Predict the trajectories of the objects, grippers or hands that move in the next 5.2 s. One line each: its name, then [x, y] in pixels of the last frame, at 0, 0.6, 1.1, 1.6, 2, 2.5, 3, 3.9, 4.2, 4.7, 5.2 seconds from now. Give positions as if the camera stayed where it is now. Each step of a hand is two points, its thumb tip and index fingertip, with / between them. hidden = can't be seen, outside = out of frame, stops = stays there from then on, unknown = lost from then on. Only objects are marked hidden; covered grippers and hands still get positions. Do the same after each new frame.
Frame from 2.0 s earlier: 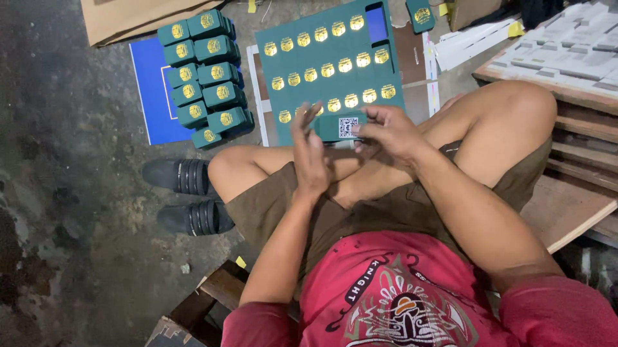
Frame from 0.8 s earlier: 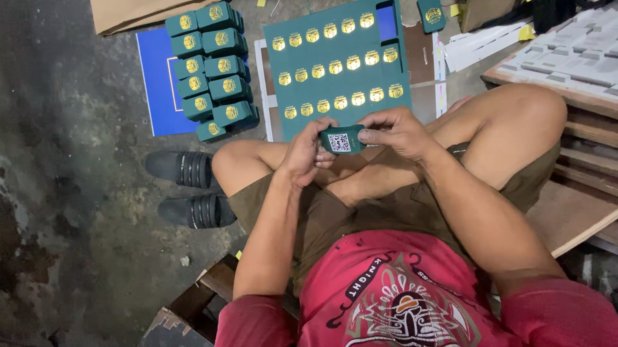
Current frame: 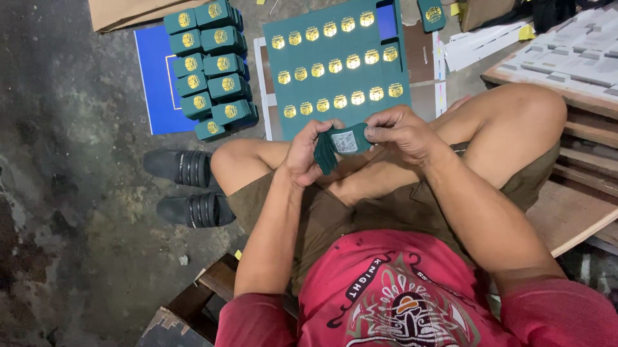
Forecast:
stack of green cards with gold emblem: [341, 144] [341, 144] [341, 133] [341, 132] [341, 132] [341, 131] [343, 127] [340, 127] [339, 127] [343, 118] [342, 117]
left hand: [327, 123]/[337, 129] [328, 124]/[336, 131] [323, 115]/[331, 119] [322, 114]/[331, 117] [323, 114]/[332, 127] [324, 113]/[334, 126] [322, 114]/[340, 127] [320, 114]/[325, 113] [317, 114]/[323, 113] stops
right hand: [366, 134]/[366, 134] [367, 131]/[368, 134] [360, 120]/[357, 110] [355, 134]/[355, 116] [360, 121]/[358, 111] [360, 120]/[358, 108] [362, 112]/[358, 102] [360, 119]/[353, 109] [361, 118]/[356, 108] [369, 103]/[368, 103] [365, 98]/[362, 101]

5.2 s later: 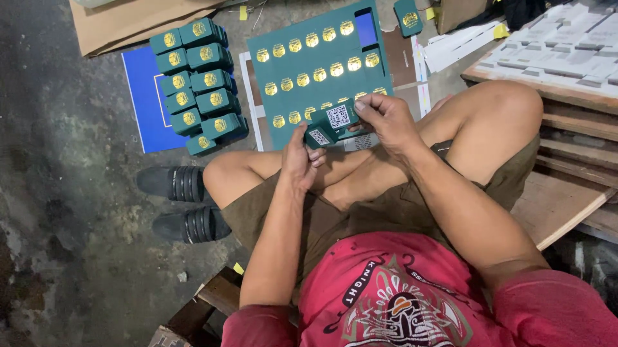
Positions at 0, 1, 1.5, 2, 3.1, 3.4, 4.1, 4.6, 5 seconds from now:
stack of green cards with gold emblem: [330, 125] [325, 133] [330, 131] [323, 141] [324, 151] stops
left hand: [303, 123]/[311, 127] [297, 120]/[299, 120] [304, 121]/[306, 118] [309, 121]/[308, 118] [312, 124]/[321, 140] [312, 124]/[322, 141] [317, 125]/[325, 139] stops
right hand: [350, 106]/[347, 109] [344, 119]/[341, 123] [336, 141]/[335, 125] [329, 147]/[323, 126] [350, 137]/[350, 141] [355, 136]/[356, 141] [358, 135]/[353, 138] stops

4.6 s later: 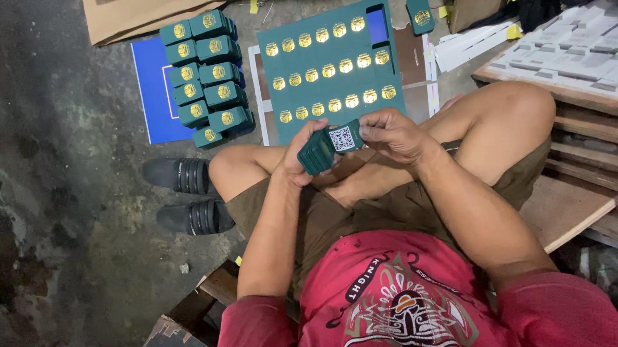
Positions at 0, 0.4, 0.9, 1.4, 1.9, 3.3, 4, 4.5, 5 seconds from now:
stack of green cards with gold emblem: [328, 147] [328, 147] [330, 147] [322, 148] [314, 146] [203, 145] [200, 144] [203, 134] [203, 134]
left hand: [323, 117]/[326, 136] [325, 119]/[330, 136] [323, 119]/[334, 135] [309, 124]/[310, 127] [306, 136]/[300, 117] [195, 148]/[197, 149] [183, 147]/[193, 151] [196, 141]/[195, 147] [320, 105]/[313, 86]
right hand: [364, 132]/[356, 130] [365, 132]/[355, 131] [363, 131]/[354, 130] [339, 150]/[333, 139] [344, 152]/[346, 136] [332, 140]/[322, 110] [336, 139]/[325, 111] [351, 140]/[348, 116] [424, 38]/[417, 29]

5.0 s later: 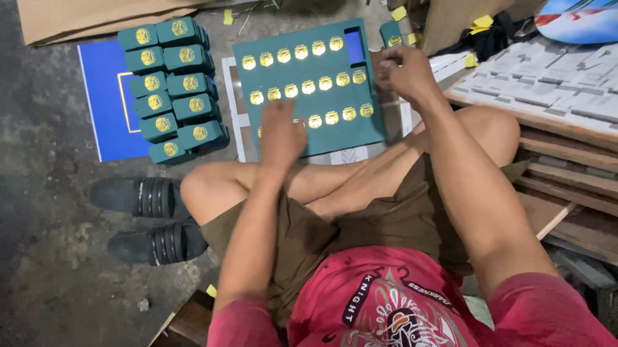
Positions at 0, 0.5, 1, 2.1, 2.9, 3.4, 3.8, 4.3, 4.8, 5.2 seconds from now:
stack of green cards with gold emblem: [360, 79] [360, 79] [360, 79] [359, 80] [361, 76] [352, 73] [351, 69] [317, 119] [163, 152] [173, 151]
left hand: [298, 121]/[291, 103] [338, 119]/[332, 115] [343, 105]/[333, 108] [342, 103]/[334, 105] [343, 103]/[334, 105] [341, 102]/[334, 105] [332, 90]/[334, 93] [313, 112]/[315, 101] [148, 163]/[141, 162] [159, 164]/[155, 161]
right hand: [386, 67]/[380, 60] [367, 79]/[374, 79] [361, 81]/[375, 78] [358, 80]/[367, 74] [355, 81]/[364, 52] [343, 87]/[354, 67] [358, 71]/[351, 57] [327, 117]/[309, 75] [331, 99]/[323, 61] [333, 97]/[326, 62]

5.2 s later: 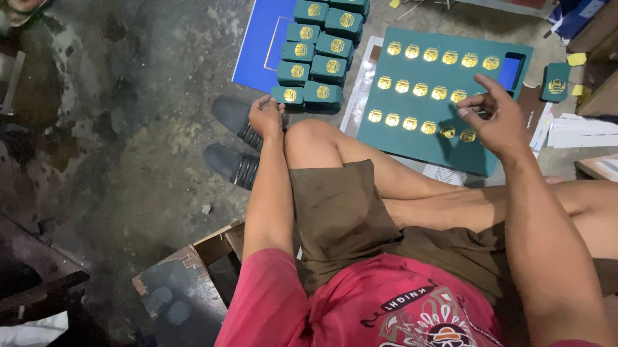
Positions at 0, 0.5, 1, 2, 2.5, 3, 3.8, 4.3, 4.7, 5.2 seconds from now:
stack of green cards with gold emblem: [467, 139] [467, 139] [467, 139] [467, 139] [467, 139] [467, 139] [492, 143] [489, 141] [482, 122] [479, 125]
left hand: [272, 101]/[270, 98] [271, 101]/[275, 98] [471, 111]/[468, 107] [473, 121]/[473, 115] [473, 121]/[473, 113] [469, 126]/[484, 108] [465, 127]/[474, 113] [492, 143]/[472, 145] [488, 115]/[461, 114] [485, 120]/[464, 117]
right hand: [463, 114]/[477, 77] [522, 97]/[535, 77] [508, 141]/[505, 136] [511, 130]/[512, 134] [513, 123]/[513, 133] [510, 119]/[510, 138] [503, 116]/[505, 141] [505, 117]/[508, 137] [514, 126]/[506, 135] [506, 136]/[503, 140]

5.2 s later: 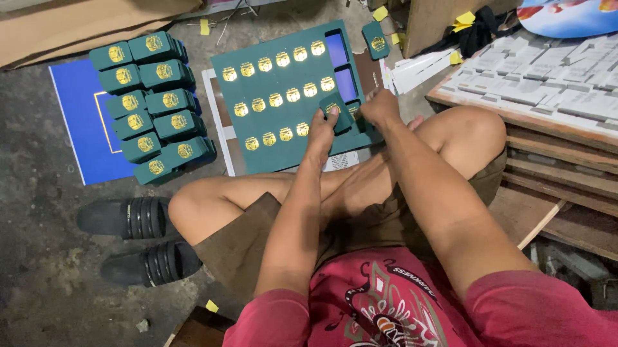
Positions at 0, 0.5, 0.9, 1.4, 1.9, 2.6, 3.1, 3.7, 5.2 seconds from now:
right hand: [366, 102]/[367, 106] [365, 95]/[370, 101] [355, 113]/[359, 106] [370, 108]/[375, 108] [366, 103]/[368, 99] [360, 111]/[356, 109] [369, 113]/[376, 112] [362, 111]/[368, 113] [368, 112]/[371, 108]

